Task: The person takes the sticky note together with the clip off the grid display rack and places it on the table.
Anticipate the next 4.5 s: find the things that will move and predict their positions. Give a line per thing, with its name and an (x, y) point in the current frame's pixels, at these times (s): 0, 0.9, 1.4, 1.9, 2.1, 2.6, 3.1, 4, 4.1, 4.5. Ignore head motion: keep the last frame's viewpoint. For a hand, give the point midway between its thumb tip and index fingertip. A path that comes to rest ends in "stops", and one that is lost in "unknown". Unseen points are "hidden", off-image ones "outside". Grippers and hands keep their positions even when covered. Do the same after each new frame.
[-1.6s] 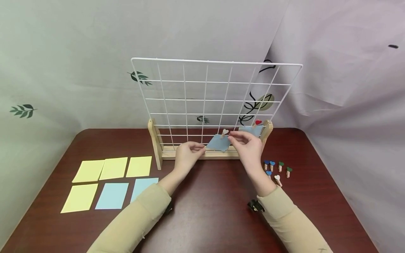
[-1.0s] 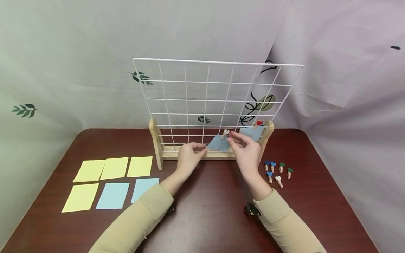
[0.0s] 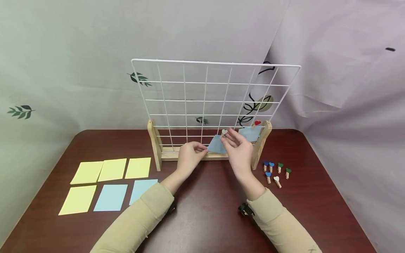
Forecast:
blue sticky note: (217, 145) (217, 145) (217, 144) (217, 144) (217, 144) (216, 145) (217, 147) (207, 160) (205, 161) (198, 167)
white heart wooden clip: (223, 133) (224, 134) (224, 134) (223, 135) (222, 135) (221, 134) (222, 135) (235, 147) (237, 147) (243, 151)
left hand: (205, 150) (206, 151) (205, 151) (205, 150) (205, 151) (204, 152) (202, 153) (189, 168) (188, 169) (180, 176)
right hand: (223, 133) (220, 133) (221, 133) (220, 134) (220, 134) (219, 132) (220, 132) (235, 144) (236, 145) (242, 150)

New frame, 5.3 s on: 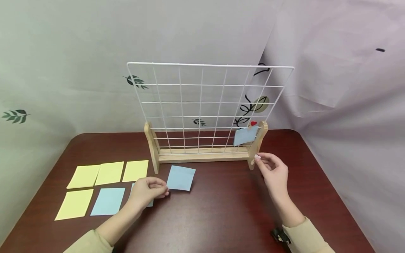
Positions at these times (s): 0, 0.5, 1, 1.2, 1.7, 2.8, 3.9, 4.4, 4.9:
blue sticky note: (181, 178) (176, 179) (173, 181) (173, 183) (172, 185) (170, 187) stops
white heart wooden clip: (256, 159) (266, 164) (272, 168) (275, 170) (282, 173) (279, 182) stops
left hand: (163, 190) (158, 193) (156, 195) (157, 197) (156, 198) (151, 199) (165, 192) (176, 186) (187, 179)
right hand: (256, 157) (266, 162) (272, 167) (275, 169) (282, 173) (279, 183) (278, 177) (273, 169) (268, 163)

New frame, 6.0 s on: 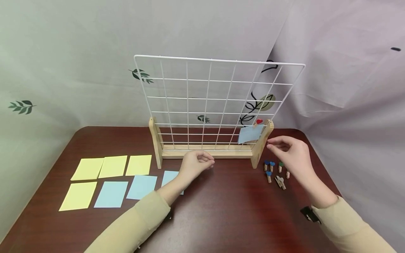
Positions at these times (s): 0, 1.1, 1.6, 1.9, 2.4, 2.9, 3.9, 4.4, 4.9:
blue sticky note: (251, 134) (251, 134) (251, 134) (249, 134) (250, 135) (250, 135) (250, 137) (243, 142) (234, 149)
red heart wooden clip: (258, 123) (258, 123) (258, 123) (257, 123) (257, 123) (256, 124) (258, 124) (261, 130) (263, 136)
left hand: (211, 163) (230, 148) (234, 143) (236, 142) (239, 143) (239, 143) (237, 148) (230, 154) (220, 160)
right hand: (267, 144) (265, 122) (262, 120) (258, 120) (257, 120) (257, 122) (261, 121) (262, 125) (265, 132)

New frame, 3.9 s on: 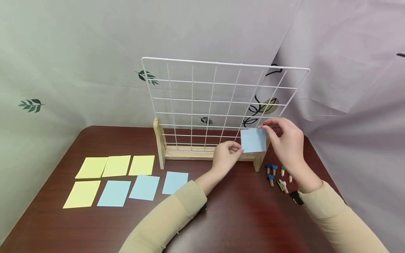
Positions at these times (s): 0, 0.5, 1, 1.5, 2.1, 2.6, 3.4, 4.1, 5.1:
blue sticky note: (253, 140) (246, 145) (237, 152) (230, 160) (220, 166) (213, 171) (206, 176) (205, 178) hidden
red heart wooden clip: (261, 127) (264, 133) (267, 139) (271, 145) (272, 154) (276, 159) (283, 167) (289, 174) hidden
left hand: (240, 150) (233, 156) (223, 162) (215, 170) (204, 176) (197, 181) (191, 186) (190, 188) unknown
right hand: (264, 124) (265, 128) (268, 135) (272, 141) (274, 151) (278, 157) (285, 165) (292, 172) unknown

